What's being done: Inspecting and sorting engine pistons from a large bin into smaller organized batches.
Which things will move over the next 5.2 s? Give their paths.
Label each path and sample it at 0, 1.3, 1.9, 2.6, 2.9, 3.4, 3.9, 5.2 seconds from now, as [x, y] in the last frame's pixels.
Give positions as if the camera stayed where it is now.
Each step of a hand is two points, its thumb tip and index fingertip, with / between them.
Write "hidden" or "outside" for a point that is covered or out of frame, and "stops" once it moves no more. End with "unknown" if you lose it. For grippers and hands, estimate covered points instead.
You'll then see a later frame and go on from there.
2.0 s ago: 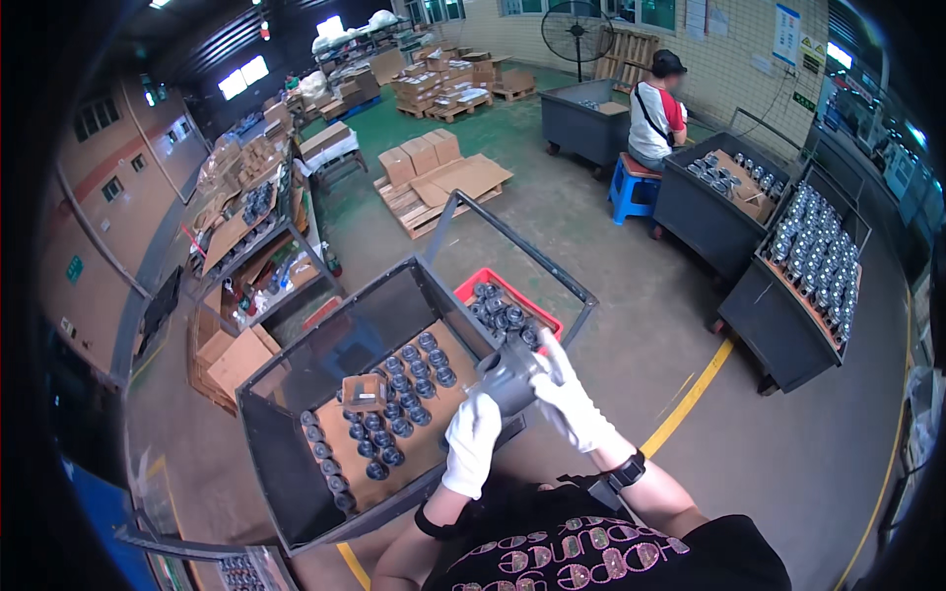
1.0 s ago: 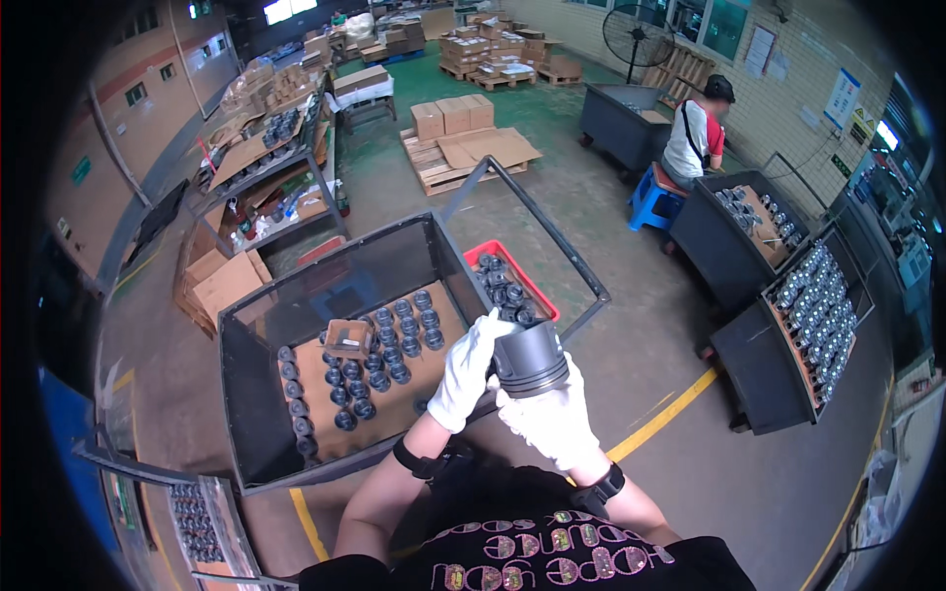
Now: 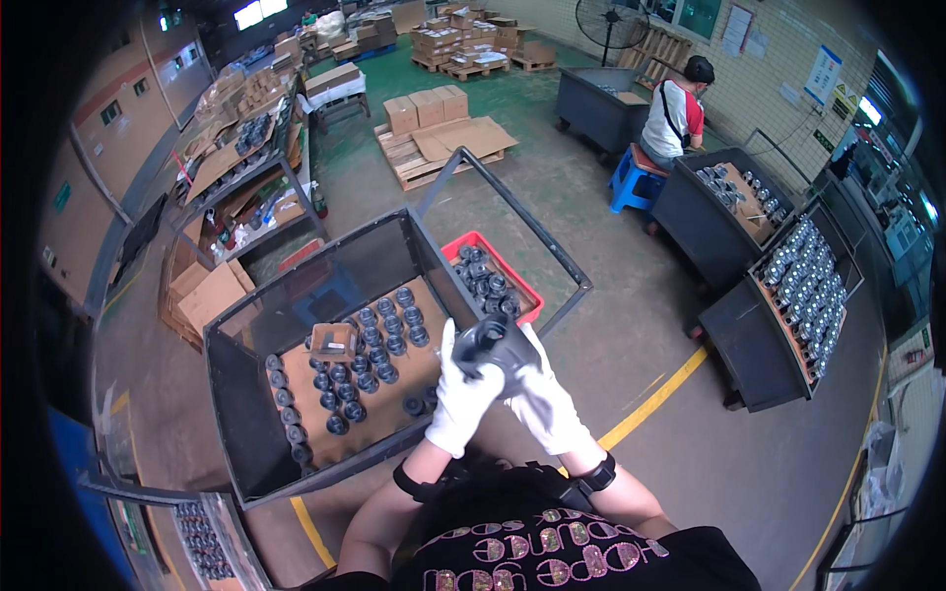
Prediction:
gray metal piston: [494, 352] [374, 398] stops
gray metal piston: [414, 406] [414, 406] [408, 400] [504, 348] [574, 356] [606, 329] [596, 319] [484, 363]
left hand: [499, 369]/[452, 324] [399, 417]/[392, 415] [417, 401]/[403, 395] [475, 361]/[473, 333] [564, 362]/[569, 344] [573, 313]/[579, 302] [556, 341]/[554, 307] [471, 373]/[478, 352]
right hand: [530, 359]/[525, 324] [463, 398]/[462, 396] [456, 398]/[458, 399] [526, 312]/[506, 323] [602, 324]/[581, 329] [622, 329]/[579, 343] [608, 344]/[629, 305] [489, 380]/[504, 335]

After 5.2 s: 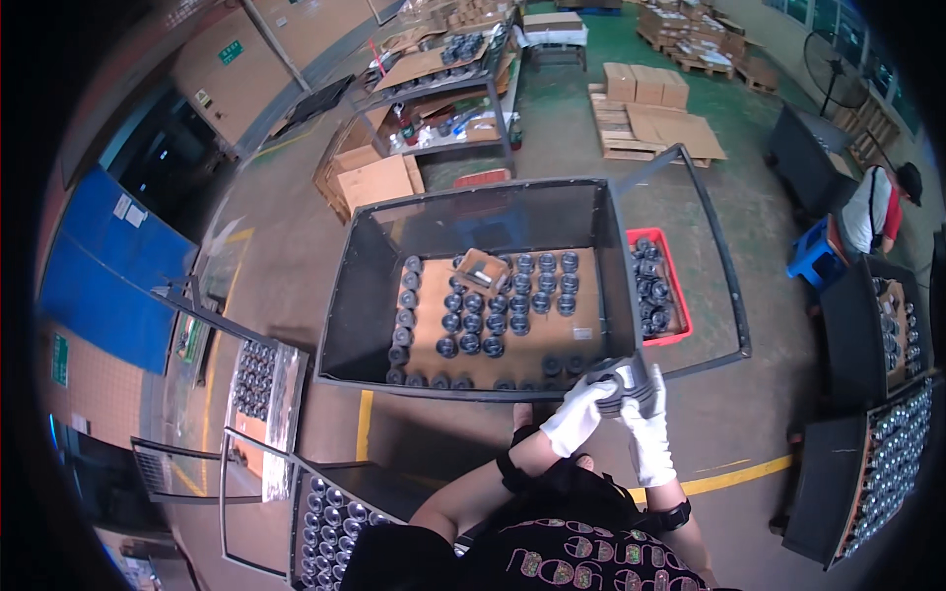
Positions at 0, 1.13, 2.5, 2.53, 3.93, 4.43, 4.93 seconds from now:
gray metal piston: [621, 384] hidden [558, 372] [566, 376] [427, 307] [559, 370] [574, 422]
thin flat metal file: hidden [499, 290] [628, 408] [631, 413] hidden hidden hidden
left hand: [604, 386]/[619, 368] [403, 358]/[399, 365] [535, 359]/[548, 348] [543, 364]/[557, 353] [413, 309]/[443, 305] [566, 400]/[547, 324] [565, 436]/[568, 388]
right hand: [617, 403]/[651, 364] [490, 276]/[496, 279] [619, 409]/[622, 395] [626, 418]/[630, 404] [491, 272]/[485, 282] [595, 366]/[579, 340] [604, 411]/[588, 393]

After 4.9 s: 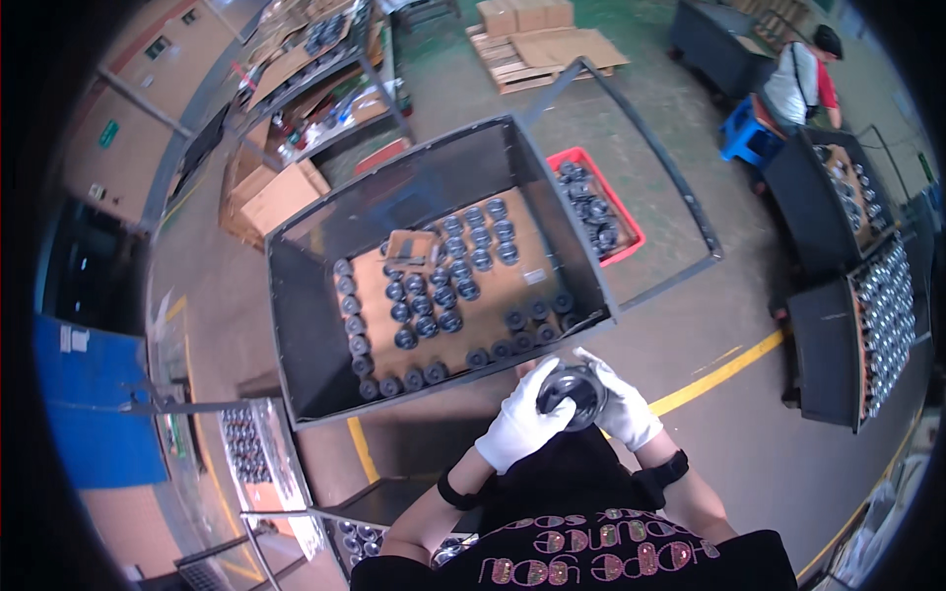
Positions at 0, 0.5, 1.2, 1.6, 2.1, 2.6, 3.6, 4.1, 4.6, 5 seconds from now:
gray metal piston: [571, 396] [459, 332] [474, 312] stops
gray metal piston: [516, 319] [516, 319] [516, 319] [510, 316] [544, 274] [652, 327] [704, 335] [683, 329] [525, 284] [489, 286]
left hand: [565, 409]/[549, 357] [456, 332]/[457, 326] [492, 325]/[491, 322] [522, 332]/[508, 316] [554, 309]/[526, 258] [615, 305]/[622, 293] [663, 331]/[685, 292] [688, 358]/[642, 290] [540, 305]/[515, 276] [492, 298]/[487, 283]
right hand: [598, 368]/[572, 352] [573, 325]/[574, 319] [588, 331]/[581, 321] [583, 331]/[578, 320] [535, 296]/[557, 268] [682, 324]/[664, 287] [660, 368]/[743, 304] [709, 288]/[660, 268] [570, 267]/[583, 248] [591, 271]/[604, 245]

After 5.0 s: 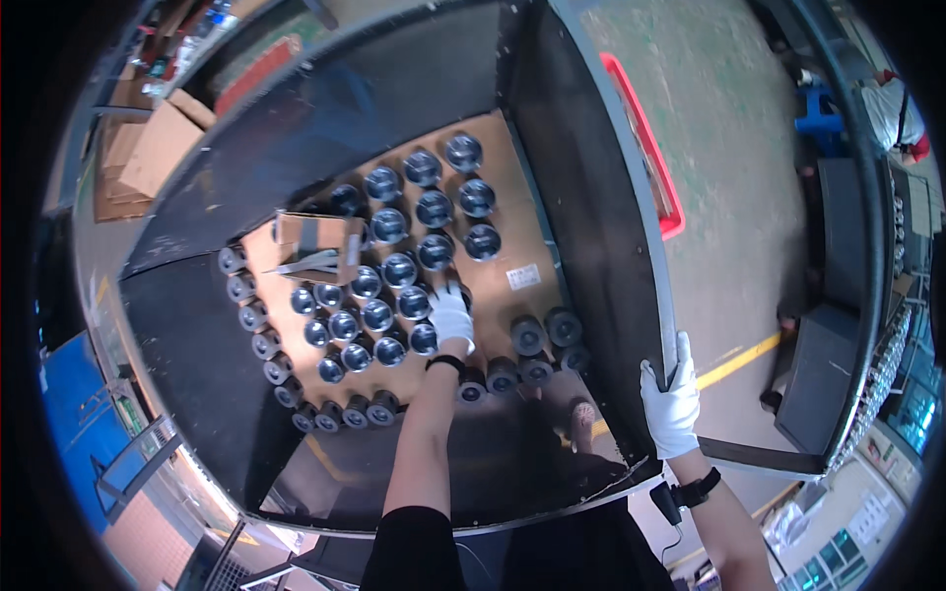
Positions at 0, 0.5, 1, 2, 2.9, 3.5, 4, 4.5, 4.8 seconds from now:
gray metal piston: [526, 335] [536, 334] [549, 385] outside hidden outside [475, 350] [472, 323] [466, 323]
left hand: [459, 309]/[450, 284] [554, 343]/[538, 314] [563, 400]/[532, 364] outside/[806, 576] unknown
right hand: [647, 366]/[684, 333] [655, 372]/[686, 344] [651, 370]/[685, 343] [813, 570]/[787, 580] unknown

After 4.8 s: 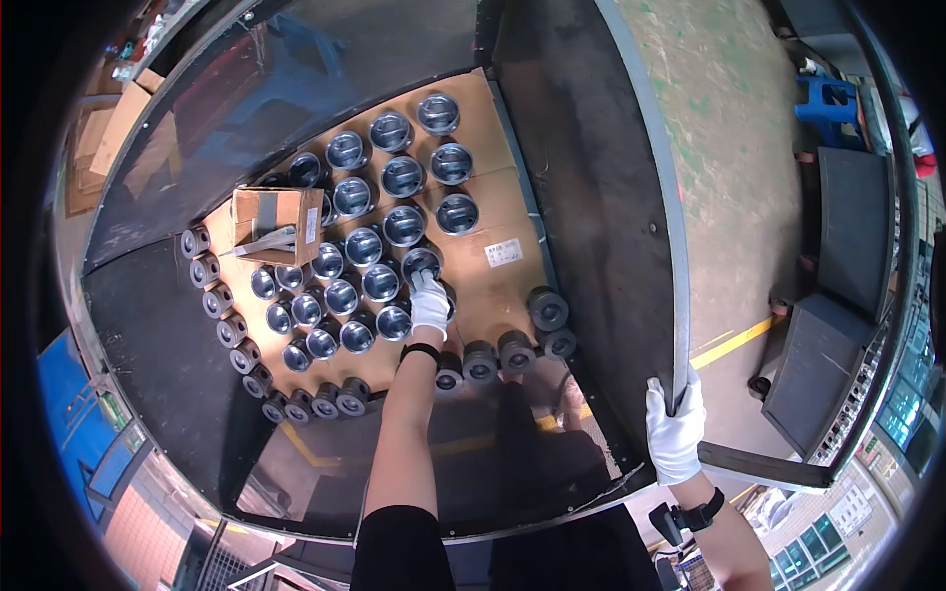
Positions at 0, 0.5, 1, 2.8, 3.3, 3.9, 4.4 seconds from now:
gray metal piston: [547, 307] [547, 307] [530, 323] hidden hidden outside [470, 276]
left hand: [435, 290]/[426, 277] [525, 330]/[511, 295] [549, 335]/[512, 307] unknown
right hand: [651, 386]/[679, 361] [647, 386]/[679, 359] [630, 374]/[661, 349] unknown

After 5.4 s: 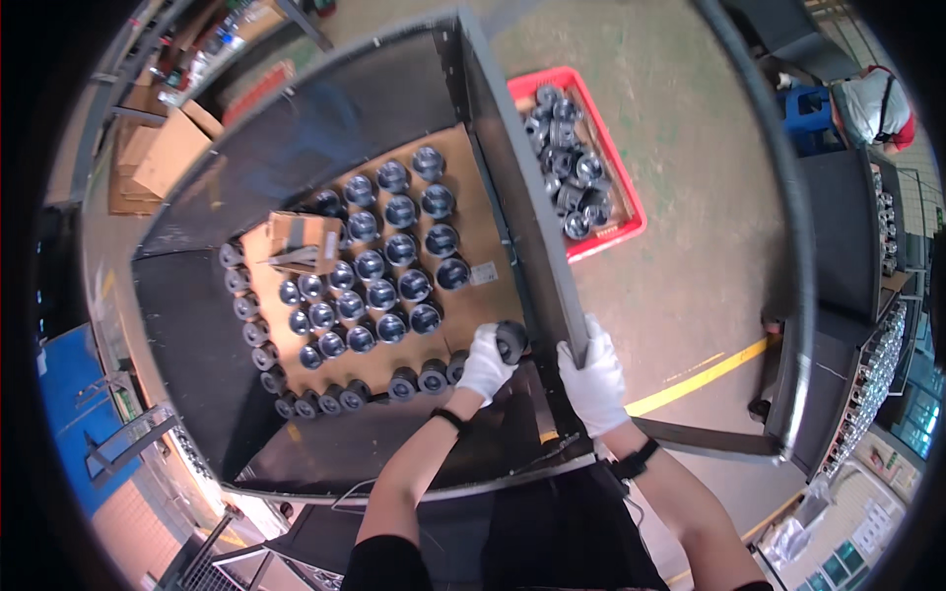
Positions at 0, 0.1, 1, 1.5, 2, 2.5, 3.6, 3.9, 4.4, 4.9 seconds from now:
gray metal piston: [508, 341] [514, 368] hidden hidden hidden hidden hidden outside [446, 350] [459, 308]
left hand: [501, 354]/[490, 336] [516, 373]/[500, 344] [797, 577]/[811, 557] unknown
right hand: [550, 352]/[582, 316] [559, 352]/[602, 310] [815, 590]/[816, 557] [819, 588]/outside [819, 519]/[798, 535] [832, 578]/outside [822, 560]/[820, 525] [729, 528]/[690, 496] [572, 380]/[612, 347] [582, 395]/[616, 362]

